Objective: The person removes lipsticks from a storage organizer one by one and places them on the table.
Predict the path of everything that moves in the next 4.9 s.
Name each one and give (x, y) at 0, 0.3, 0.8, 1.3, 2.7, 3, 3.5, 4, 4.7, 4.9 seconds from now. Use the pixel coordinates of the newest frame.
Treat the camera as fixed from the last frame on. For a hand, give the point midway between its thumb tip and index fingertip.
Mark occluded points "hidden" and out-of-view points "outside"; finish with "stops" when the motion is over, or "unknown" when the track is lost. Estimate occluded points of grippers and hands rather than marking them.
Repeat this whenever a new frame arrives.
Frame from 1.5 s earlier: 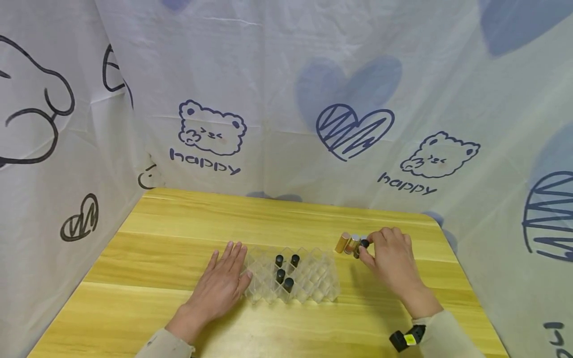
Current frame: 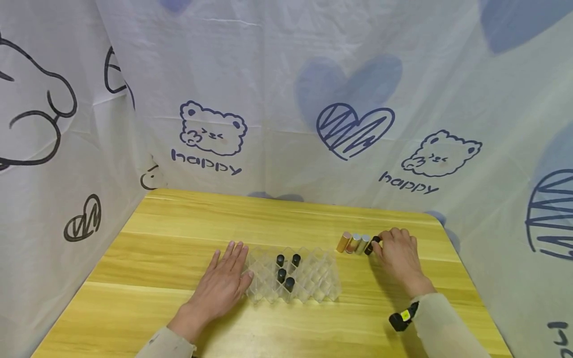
right hand: (371, 237) (370, 237) (370, 236) (369, 234) (299, 252) (295, 255) (294, 255) (294, 255) (296, 250) (298, 248)

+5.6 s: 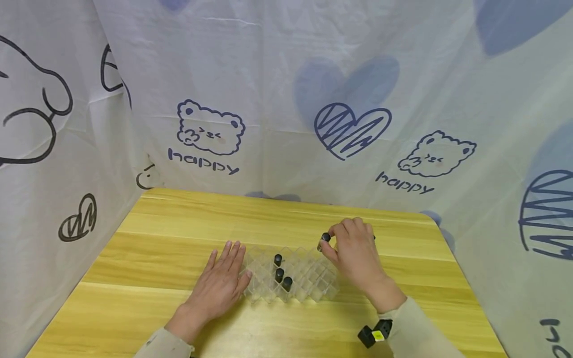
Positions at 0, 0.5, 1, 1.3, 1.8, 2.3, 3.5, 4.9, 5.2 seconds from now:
black lipstick: (324, 241) (343, 245) (351, 254) (349, 257) (343, 256) stops
right hand: (322, 237) (340, 242) (348, 250) (346, 251) (342, 250) (341, 249) stops

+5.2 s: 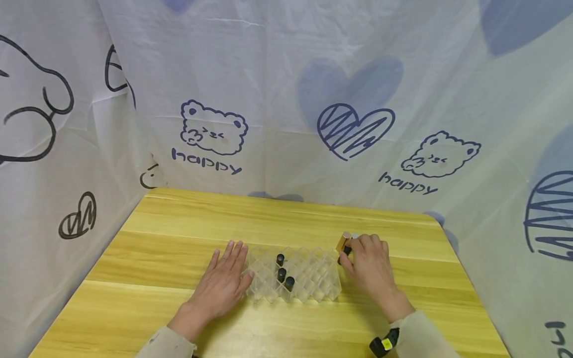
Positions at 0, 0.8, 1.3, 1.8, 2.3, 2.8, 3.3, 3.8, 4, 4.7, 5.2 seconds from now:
black lipstick: (289, 283) (289, 283) (289, 283) (289, 282) (289, 282) (290, 276) (308, 262) (332, 259) (342, 258) (360, 257) (357, 256)
right hand: (340, 247) (305, 266) (292, 276) (290, 276) (289, 276) (292, 270) (308, 257) (331, 253) (341, 253) (358, 250) (356, 249)

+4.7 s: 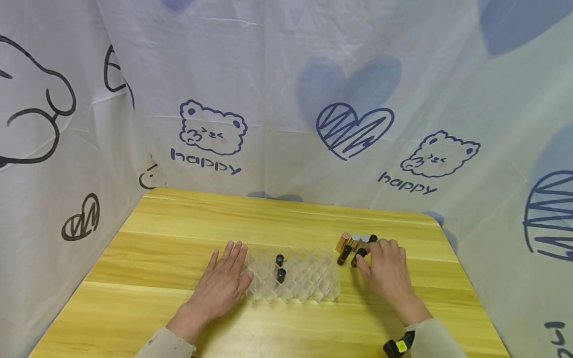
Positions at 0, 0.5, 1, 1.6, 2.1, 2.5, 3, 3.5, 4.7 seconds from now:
right hand: (358, 250) (355, 248) (354, 248) (354, 248) (352, 244) (334, 245) (298, 261) (283, 267) (282, 269)

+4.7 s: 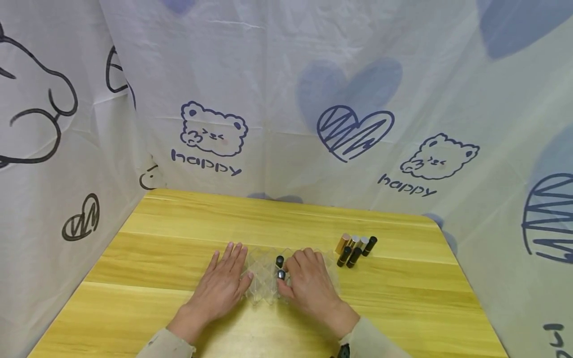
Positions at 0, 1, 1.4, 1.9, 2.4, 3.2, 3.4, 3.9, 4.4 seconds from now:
black lipstick: (281, 275) (295, 264) (318, 259) (343, 258) (366, 259) stops
right hand: (282, 270) (297, 258) (318, 254) (342, 254) (364, 253) stops

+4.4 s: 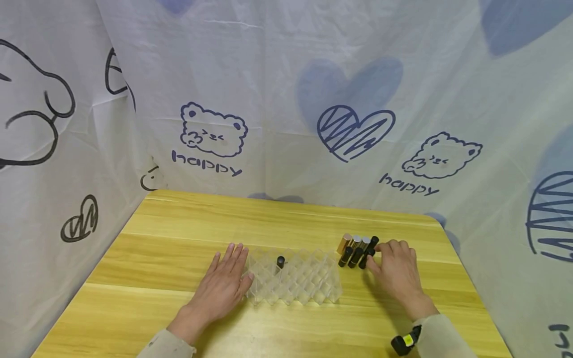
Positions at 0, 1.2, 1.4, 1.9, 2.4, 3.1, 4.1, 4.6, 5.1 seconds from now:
black lipstick: (280, 263) (280, 263) (280, 263) (280, 263) (280, 261) (280, 256) (315, 248) (345, 253) (373, 261)
right hand: (367, 250) (306, 249) (296, 251) (283, 254) (280, 255) (282, 251) (314, 244) (343, 248) (371, 256)

